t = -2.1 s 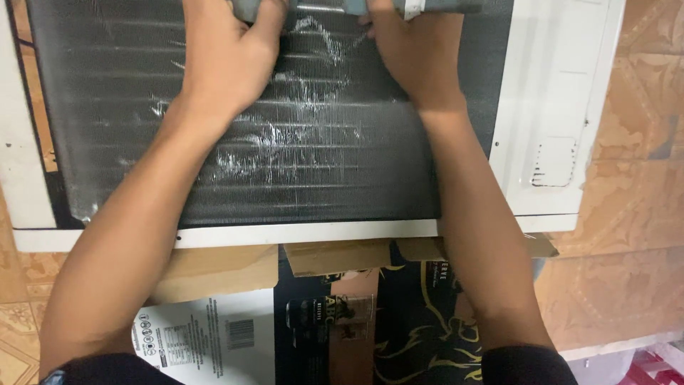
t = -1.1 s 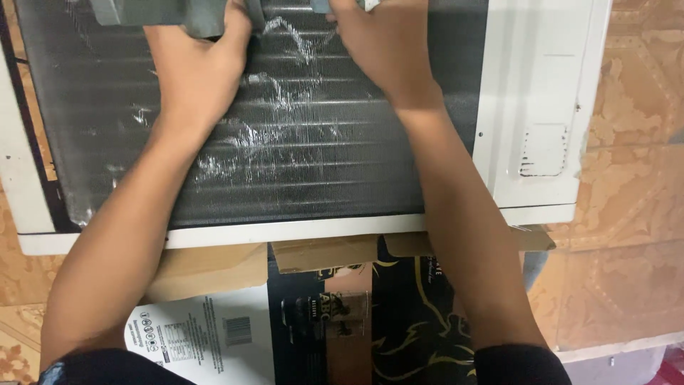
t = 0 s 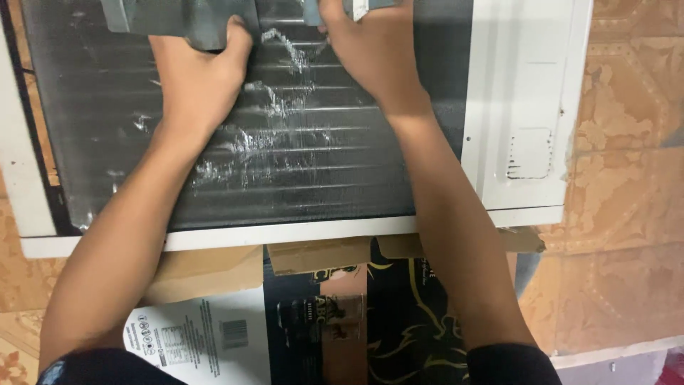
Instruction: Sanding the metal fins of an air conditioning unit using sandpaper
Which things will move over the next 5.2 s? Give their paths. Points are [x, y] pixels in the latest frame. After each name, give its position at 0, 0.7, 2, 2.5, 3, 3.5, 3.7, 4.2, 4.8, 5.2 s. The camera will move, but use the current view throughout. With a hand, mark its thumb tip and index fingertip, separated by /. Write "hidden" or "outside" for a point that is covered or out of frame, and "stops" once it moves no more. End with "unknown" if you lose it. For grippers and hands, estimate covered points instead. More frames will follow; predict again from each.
plain bent gray metal plate: [184, 17] [181, 10] [235, 89] [246, 81] [248, 73] [250, 52] [231, 41] [198, 57] outside outside
gray metal plate with white band: [358, 9] [360, 2] [450, 55] [388, 69] [353, 59] [352, 55] [349, 55] [341, 53] outside outside
left hand: [234, 22]/[224, 27] [233, 23]/outside [298, 122]/[290, 78] [289, 115]/[305, 92] [288, 102]/[303, 85] [289, 91]/[305, 70] [279, 69]/[288, 46] [248, 62]/[242, 35] outside outside
right hand: outside/[323, 31] outside/[332, 39] [388, 101]/[408, 48] [341, 118]/[343, 66] [343, 79]/[357, 22] [346, 94]/[361, 25] [346, 97]/[359, 28] [321, 95]/[354, 29] outside outside

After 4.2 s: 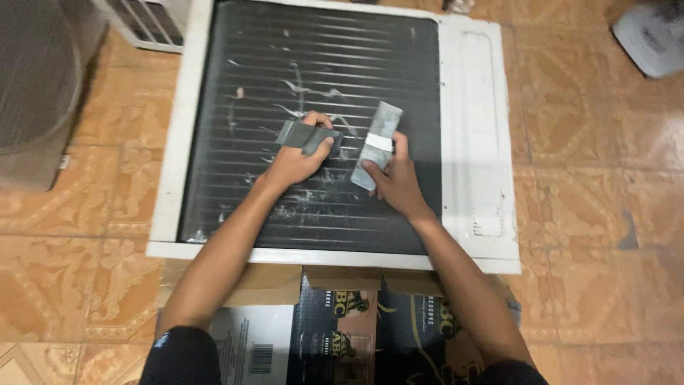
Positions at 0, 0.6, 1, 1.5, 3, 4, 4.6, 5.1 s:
plain bent gray metal plate: [307, 137] [249, 76] [267, 84] [280, 93] [269, 88] stops
gray metal plate with white band: [377, 143] [367, 108] [372, 107] [367, 104] [354, 103] stops
left hand: [330, 142]/[330, 131] [270, 85]/[271, 69] [287, 97]/[289, 88] [291, 105]/[295, 92] [286, 98]/[289, 87] stops
right hand: [364, 160]/[384, 135] [347, 106]/[357, 78] [351, 105]/[360, 92] [347, 101]/[357, 87] [337, 103]/[341, 86] stops

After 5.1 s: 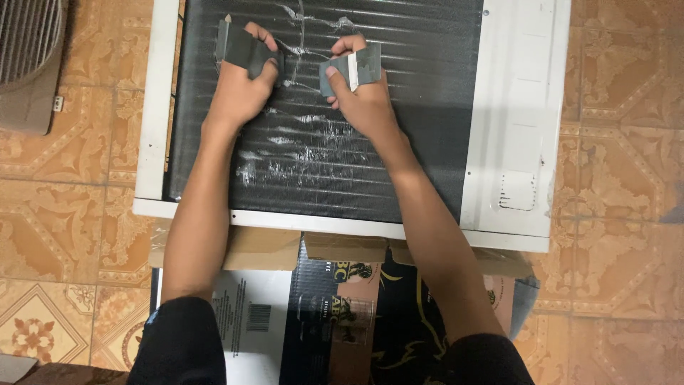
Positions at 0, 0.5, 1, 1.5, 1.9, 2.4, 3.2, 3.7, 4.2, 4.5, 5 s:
plain bent gray metal plate: [248, 50] [255, 59] [246, 50] [226, 82] [193, 113] [195, 110] [198, 113] [194, 109] [178, 112] [191, 111] [191, 110]
left hand: [266, 68]/[273, 50] [271, 73]/[278, 51] [268, 66]/[274, 49] [250, 93]/[255, 77] [221, 117]/[223, 101] [221, 123]/[226, 110] [221, 123]/[224, 105] [218, 120]/[223, 102] [209, 112]/[210, 99] [217, 117]/[221, 102] [217, 117]/[220, 102]

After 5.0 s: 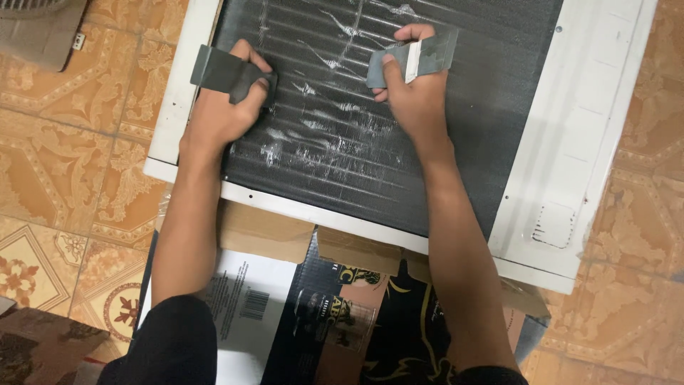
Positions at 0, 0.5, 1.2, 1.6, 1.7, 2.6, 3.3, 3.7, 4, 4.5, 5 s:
plain bent gray metal plate: [232, 75] [235, 79] [246, 86] [247, 87] [245, 84] [237, 139] [237, 138] [227, 131] [235, 136] [236, 134] [218, 130]
left hand: [258, 88]/[264, 72] [261, 89]/[268, 77] [266, 91]/[275, 80] [268, 93]/[277, 83] [267, 92]/[274, 81] [272, 128]/[273, 120] [276, 127]/[276, 119] [268, 124]/[268, 115] [270, 125]/[275, 120] [271, 124]/[276, 117] [264, 118]/[258, 110]
right hand: [388, 59]/[399, 34] [389, 61]/[399, 36] [390, 63]/[399, 37] [388, 62]/[397, 42] [389, 64]/[396, 43] [390, 61]/[398, 42] [389, 63]/[391, 56] [390, 63]/[391, 60] [388, 64]/[384, 68] [387, 66]/[383, 71] [387, 67]/[386, 64]

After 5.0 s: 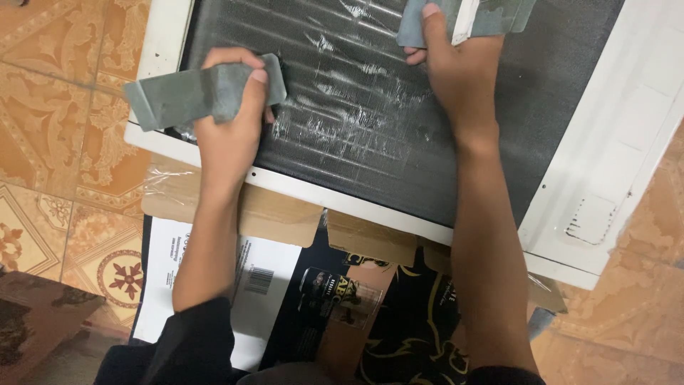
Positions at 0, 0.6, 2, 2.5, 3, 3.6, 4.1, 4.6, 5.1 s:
plain bent gray metal plate: [205, 92] [235, 104] [226, 97] [224, 95] [226, 96] [215, 89] [219, 91] [198, 87] [217, 91]
left hand: [265, 77]/[258, 66] [278, 86]/[286, 81] [271, 82]/[276, 76] [271, 81]/[277, 75] [273, 82]/[278, 76] [266, 80]/[267, 68] [270, 80]/[273, 72] [256, 71]/[251, 59] [267, 81]/[269, 70]

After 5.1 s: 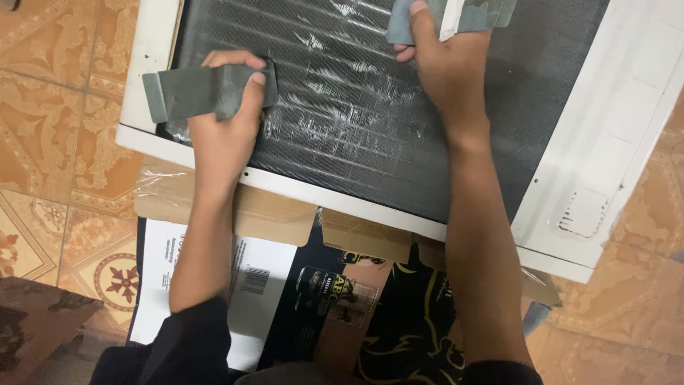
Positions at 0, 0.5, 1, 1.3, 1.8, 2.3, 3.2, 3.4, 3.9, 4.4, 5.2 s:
plain bent gray metal plate: [208, 91] [190, 88] [205, 90] [206, 89] [181, 87] [206, 91] [204, 92] [207, 95] [183, 91] [204, 92] [218, 105]
left hand: [258, 80]/[260, 69] [252, 75]/[244, 59] [255, 79]/[257, 71] [258, 77]/[260, 69] [239, 68]/[231, 55] [258, 76]/[260, 68] [255, 78]/[256, 64] [258, 81]/[259, 70] [240, 71]/[233, 58] [251, 77]/[254, 66] [261, 87]/[270, 76]
right hand: [417, 9]/[417, 1] [417, 8]/[419, 1] [416, 11]/[415, 13] [416, 7]/[412, 3] [415, 10]/[419, 5] [415, 8]/[413, 8] [419, 9]/outside [419, 9]/outside [420, 9]/outside [419, 9]/outside [412, 13]/outside

